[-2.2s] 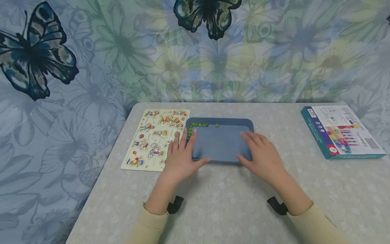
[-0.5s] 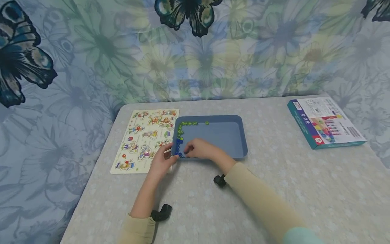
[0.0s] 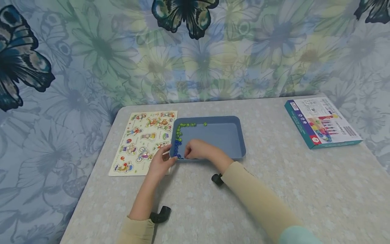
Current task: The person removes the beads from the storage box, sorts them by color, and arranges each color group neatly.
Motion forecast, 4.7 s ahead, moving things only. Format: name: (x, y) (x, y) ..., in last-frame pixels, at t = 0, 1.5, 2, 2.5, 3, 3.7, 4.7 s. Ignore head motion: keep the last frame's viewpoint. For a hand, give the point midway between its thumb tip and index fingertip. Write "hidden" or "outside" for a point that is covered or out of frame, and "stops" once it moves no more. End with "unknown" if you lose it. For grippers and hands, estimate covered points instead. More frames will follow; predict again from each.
blue bead: hidden (216, 126) (255, 116) (255, 126) (251, 129) stops
right hand: (181, 158) (211, 128) (250, 118) (250, 128) (246, 130) (245, 129) (192, 146)

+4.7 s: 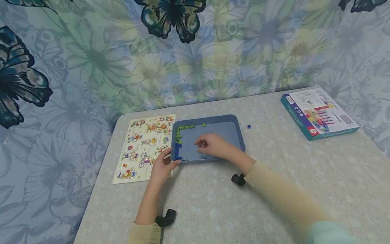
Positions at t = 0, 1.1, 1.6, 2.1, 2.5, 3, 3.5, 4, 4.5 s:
blue bead: hidden hidden hidden hidden (185, 152) (205, 137) (241, 120) (256, 124) (253, 126)
right hand: (191, 147) (177, 159) (175, 159) (175, 160) (182, 155) (200, 138) (236, 120) (251, 124) (247, 126)

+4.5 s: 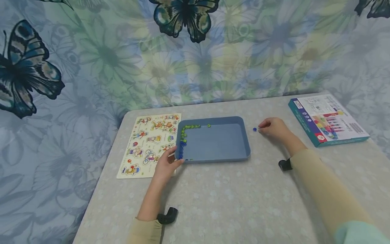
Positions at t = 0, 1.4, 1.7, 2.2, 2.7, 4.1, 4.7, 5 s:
blue bead: hidden hidden hidden hidden hidden hidden (196, 144) (220, 131)
right hand: (253, 129) (242, 112) (204, 135) (179, 156) (175, 156) (175, 156) (190, 145) (215, 133)

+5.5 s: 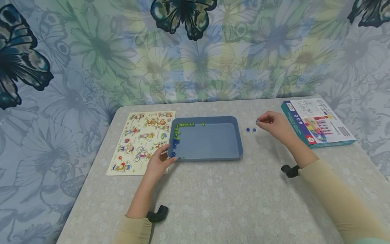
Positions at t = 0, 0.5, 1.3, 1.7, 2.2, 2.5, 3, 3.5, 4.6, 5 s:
blue bead: (257, 121) (263, 129) stops
right hand: (252, 122) (259, 131) (255, 130) (255, 130) (255, 128) (255, 122) (232, 115) (190, 145) (167, 154) (168, 155)

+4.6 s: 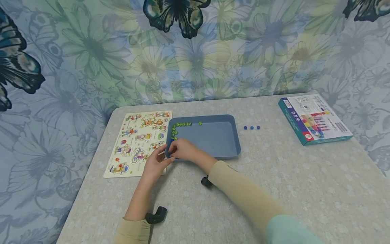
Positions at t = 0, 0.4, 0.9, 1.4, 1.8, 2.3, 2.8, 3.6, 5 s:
blue bead: hidden hidden hidden hidden (179, 152) (206, 140) (259, 121) (265, 128) (265, 127)
right hand: (165, 155) (165, 156) (164, 157) (166, 154) (175, 153) (201, 141) (254, 123) (260, 128) (259, 121)

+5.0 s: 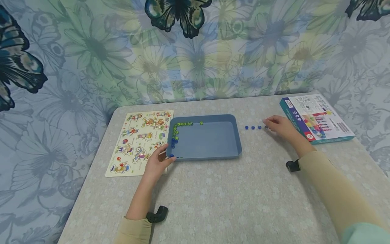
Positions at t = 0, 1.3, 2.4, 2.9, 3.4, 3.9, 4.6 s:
blue bead: hidden hidden hidden hidden (177, 154) (186, 148) (199, 140)
right hand: (260, 121) (187, 147) (166, 157) (167, 157) (173, 155) (181, 150) (194, 142)

